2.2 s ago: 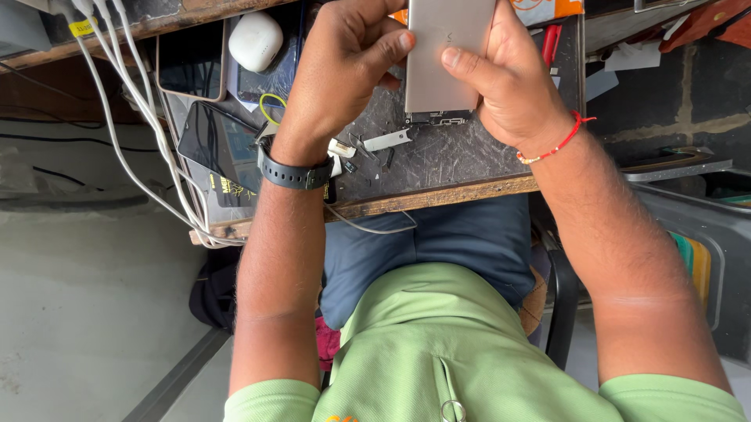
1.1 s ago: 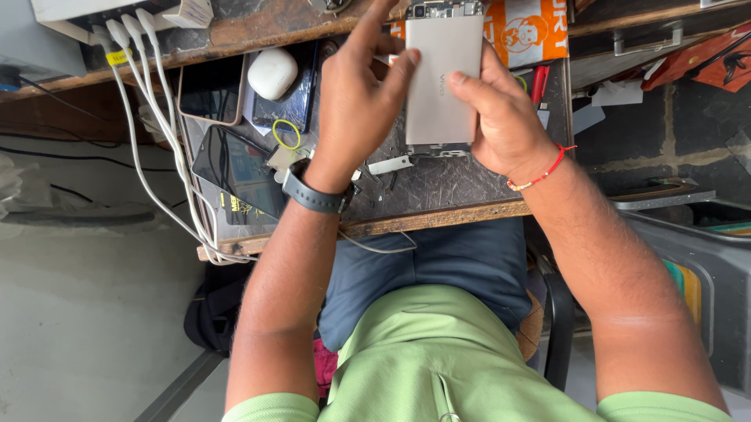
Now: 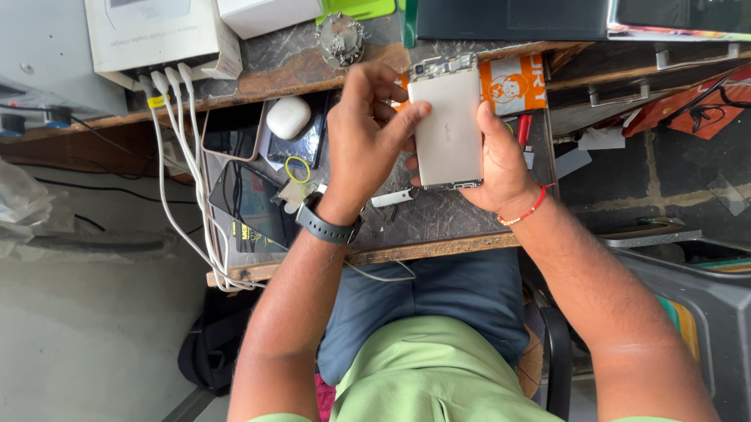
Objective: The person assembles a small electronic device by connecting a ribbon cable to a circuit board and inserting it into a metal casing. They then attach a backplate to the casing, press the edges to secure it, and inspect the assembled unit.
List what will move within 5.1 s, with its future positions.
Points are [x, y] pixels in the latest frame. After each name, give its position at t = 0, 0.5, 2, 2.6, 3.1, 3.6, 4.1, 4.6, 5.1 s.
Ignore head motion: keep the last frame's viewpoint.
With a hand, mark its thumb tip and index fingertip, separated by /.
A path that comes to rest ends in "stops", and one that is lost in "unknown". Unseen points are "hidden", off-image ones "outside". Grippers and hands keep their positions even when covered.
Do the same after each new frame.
opened smartphone body: [447, 122] [457, 116] [463, 110] [474, 111] [479, 105] [470, 112] [460, 117] [449, 127] [445, 130]
silver phone backplate: [447, 128] [457, 121] [456, 178] [428, 99] [451, 114] [462, 109] [460, 128] [450, 138] [445, 132]
left hand: [429, 109]/[396, 79] [442, 187]/[440, 68] [451, 178]/[447, 147] [403, 113]/[387, 91] [418, 126]/[421, 119] [436, 132]/[427, 83] [443, 139]/[432, 82] [433, 198]/[456, 98] [439, 194]/[444, 91]
right hand: [492, 103]/[425, 103] [518, 91]/[436, 89] [513, 89]/[448, 95] [487, 117]/[450, 90] [504, 101]/[460, 89] [515, 97]/[452, 90] [480, 107]/[445, 97] [471, 117]/[444, 105] [478, 108]/[437, 105]

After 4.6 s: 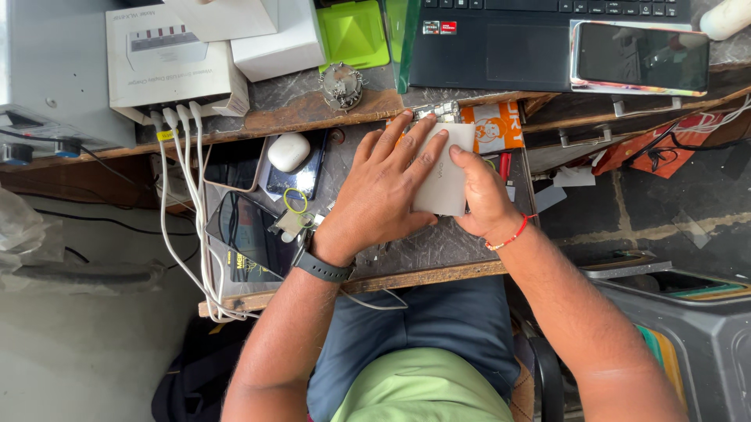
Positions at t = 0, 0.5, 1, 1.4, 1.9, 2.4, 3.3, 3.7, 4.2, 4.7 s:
silver phone backplate: [441, 168] [436, 163] [437, 161] [436, 161] [435, 159] [443, 154] stops
left hand: [427, 222]/[446, 133] [432, 218]/[437, 127] [433, 223]/[450, 139] [435, 219]/[453, 149] [438, 218]/[454, 169] [441, 211]/[462, 186] [445, 208]/[462, 180] [447, 209]/[464, 180] [445, 207]/[465, 181] [448, 208]/[456, 183]
right hand: [459, 150]/[434, 139] [465, 142]/[428, 138] [460, 148]/[425, 141] [458, 153]/[424, 145] [464, 147]/[427, 144] [478, 136]/[435, 140] [495, 127]/[438, 134] [496, 127]/[441, 136] [492, 130]/[441, 130] [474, 147]/[438, 142]

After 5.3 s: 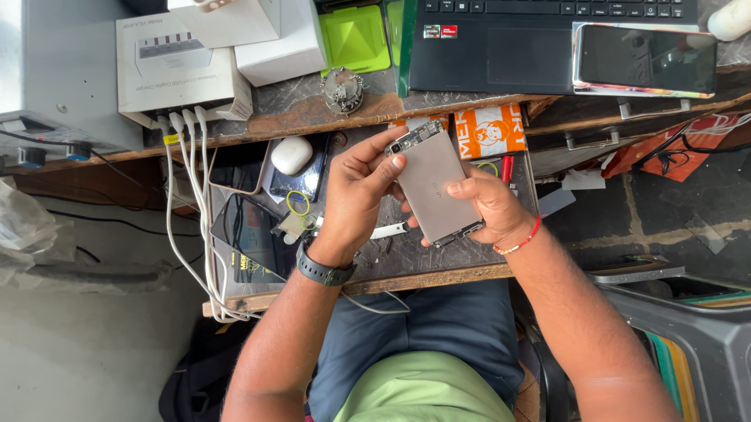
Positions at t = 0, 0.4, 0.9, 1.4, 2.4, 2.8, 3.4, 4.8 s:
opened smartphone body: [434, 184] [426, 144] [434, 162] [436, 161] [440, 167] [446, 170] [445, 170] [438, 173]
silver phone backplate: [435, 186] [429, 144] [435, 162] [437, 161] [440, 171] [447, 173] [445, 172] [438, 176]
left hand: [402, 156]/[404, 129] [390, 147]/[362, 102] [410, 205]/[397, 110] [415, 203]/[395, 106] [406, 165]/[407, 157] [413, 177]/[413, 166] [417, 181]/[410, 158] [421, 180]/[414, 168]
right hand: [455, 185]/[413, 163] [461, 160]/[464, 115] [468, 159]/[477, 117] [468, 160]/[479, 123] [466, 168]/[467, 150] [468, 177]/[465, 164] [464, 179]/[463, 164] [453, 181]/[457, 169]

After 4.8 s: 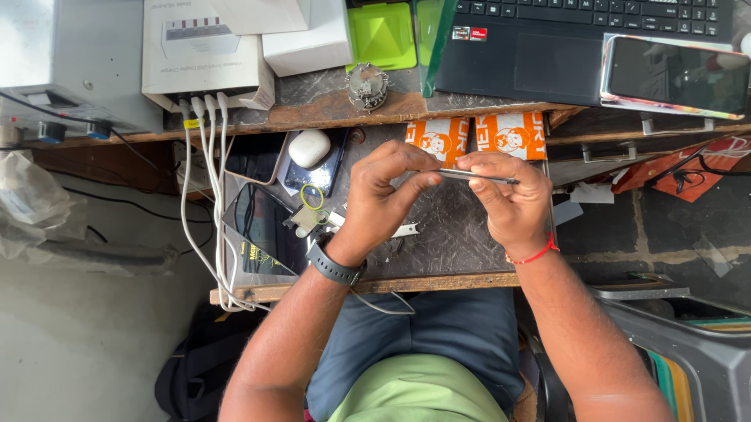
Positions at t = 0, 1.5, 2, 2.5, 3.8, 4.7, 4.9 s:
opened smartphone body: [458, 175] [439, 155] [435, 157] [439, 157] [466, 162] [438, 172] [440, 175]
silver phone backplate: [458, 177] [439, 157] [435, 159] [437, 157] [467, 164] [439, 178] [440, 179]
left hand: [441, 180]/[434, 167] [420, 153]/[416, 147] [420, 156]/[415, 151] [422, 158]/[405, 119] [433, 181]/[419, 112] [418, 156]/[417, 141] [439, 180]/[422, 138]
right hand: [471, 184]/[477, 172] [485, 158]/[499, 145] [485, 157]/[495, 151] [497, 153]/[504, 147] [516, 158]/[501, 142] [464, 180]/[458, 179] [450, 185]/[455, 178]

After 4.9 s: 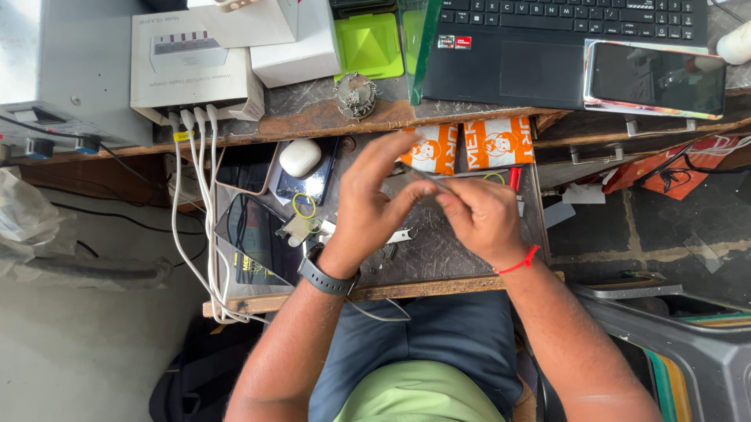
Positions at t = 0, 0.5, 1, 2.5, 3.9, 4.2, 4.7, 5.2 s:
opened smartphone body: [429, 182] [434, 190] [435, 186] [445, 185] [425, 192] [429, 170] [447, 183] [446, 182]
silver phone backplate: [429, 185] [434, 193] [435, 188] [445, 190] [427, 198] [431, 173] [447, 184] [446, 183]
left hand: [428, 186]/[410, 145] [435, 197]/[426, 188] [426, 190]/[413, 178] [436, 195]/[428, 182] [420, 182]/[412, 164] [408, 169]/[395, 158] [428, 185]/[417, 181] [423, 187]/[416, 181]
right hand: [441, 191]/[445, 184] [443, 195]/[444, 182] [448, 193]/[452, 175] [448, 192]/[452, 178] [440, 194]/[444, 182] [457, 180]/[463, 164] [468, 188]/[477, 176] [481, 188]/[475, 175]

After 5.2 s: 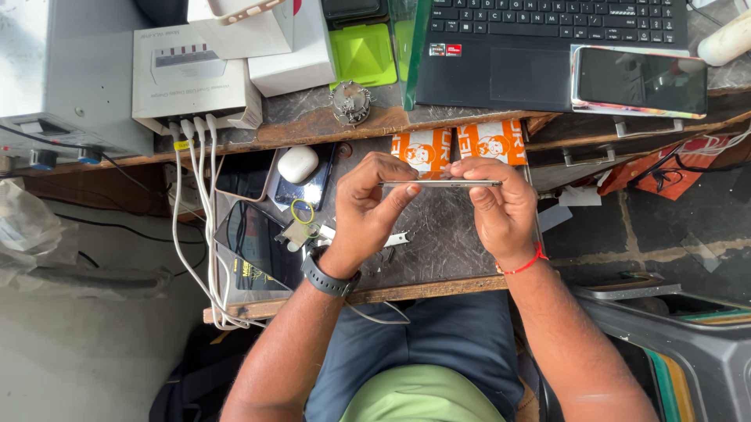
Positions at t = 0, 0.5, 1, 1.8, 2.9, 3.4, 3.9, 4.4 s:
opened smartphone body: [441, 183] [431, 187] [463, 188] [546, 220] [547, 226] [538, 222] [536, 221] [547, 219]
silver phone backplate: [441, 184] [431, 188] [463, 188] [544, 220] [544, 224] [535, 221] [534, 219] [546, 218]
metal tweezers: hidden hidden hidden hidden [458, 154] [394, 271] [454, 309] [478, 310]
left hand: [419, 188]/[411, 183] [413, 190]/[405, 182] [399, 212]/[381, 162] [402, 242]/[393, 233] [459, 189]/[462, 182] [426, 255]/[433, 250] [489, 292]/[484, 284] [488, 292]/[502, 276]
right hand: [475, 188]/[469, 175] [502, 195]/[438, 179] [486, 198]/[434, 169] [574, 232]/[530, 197] [571, 229]/[539, 202] [559, 227]/[530, 207] [552, 225]/[527, 202] [555, 228]/[540, 212]

